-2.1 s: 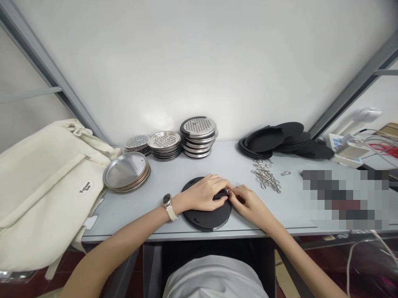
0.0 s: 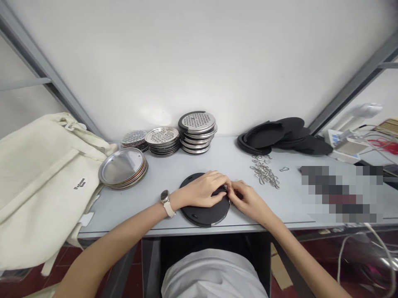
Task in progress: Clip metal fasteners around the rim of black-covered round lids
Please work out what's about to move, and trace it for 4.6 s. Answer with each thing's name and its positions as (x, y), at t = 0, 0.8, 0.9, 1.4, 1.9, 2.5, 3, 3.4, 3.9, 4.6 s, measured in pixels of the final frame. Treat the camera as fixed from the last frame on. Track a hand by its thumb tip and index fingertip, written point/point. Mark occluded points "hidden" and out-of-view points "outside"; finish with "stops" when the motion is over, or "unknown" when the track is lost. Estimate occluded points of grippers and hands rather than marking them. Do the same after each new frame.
right hand: (228, 189)/(231, 198) (227, 187)/(223, 193) (227, 187)/(223, 194) (227, 188)/(227, 197) (227, 189)/(225, 196) (227, 189)/(225, 194) (227, 190)/(228, 198) (228, 190)/(231, 199) (228, 189)/(229, 198) (229, 190)/(232, 199)

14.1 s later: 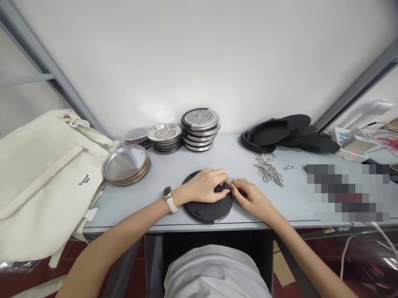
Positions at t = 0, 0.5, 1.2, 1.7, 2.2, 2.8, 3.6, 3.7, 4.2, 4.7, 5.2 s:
left hand: (229, 191)/(224, 187) (229, 191)/(225, 187) (226, 188)/(227, 185) (226, 190)/(228, 185) (228, 195)/(234, 189) (227, 193)/(234, 189) (227, 191)/(234, 186) stops
right hand: (230, 187)/(236, 197) (231, 186)/(236, 196) (233, 188)/(241, 198) (230, 186)/(231, 196) (232, 189)/(236, 200) (231, 189)/(230, 197) (230, 187)/(228, 195) (230, 186)/(225, 190) (230, 186)/(234, 198) (231, 187)/(230, 196) (230, 186)/(234, 194)

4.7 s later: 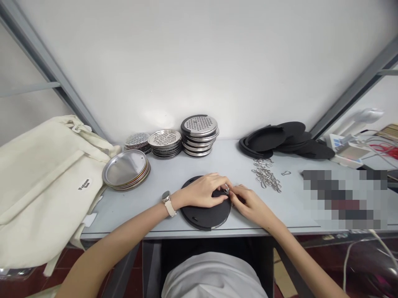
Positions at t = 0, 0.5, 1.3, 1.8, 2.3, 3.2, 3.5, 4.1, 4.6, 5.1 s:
right hand: (229, 193)/(228, 201) (229, 191)/(232, 200) (228, 191)/(226, 200) (228, 191)/(225, 198) (229, 193)/(226, 199) (229, 193)/(236, 203) stops

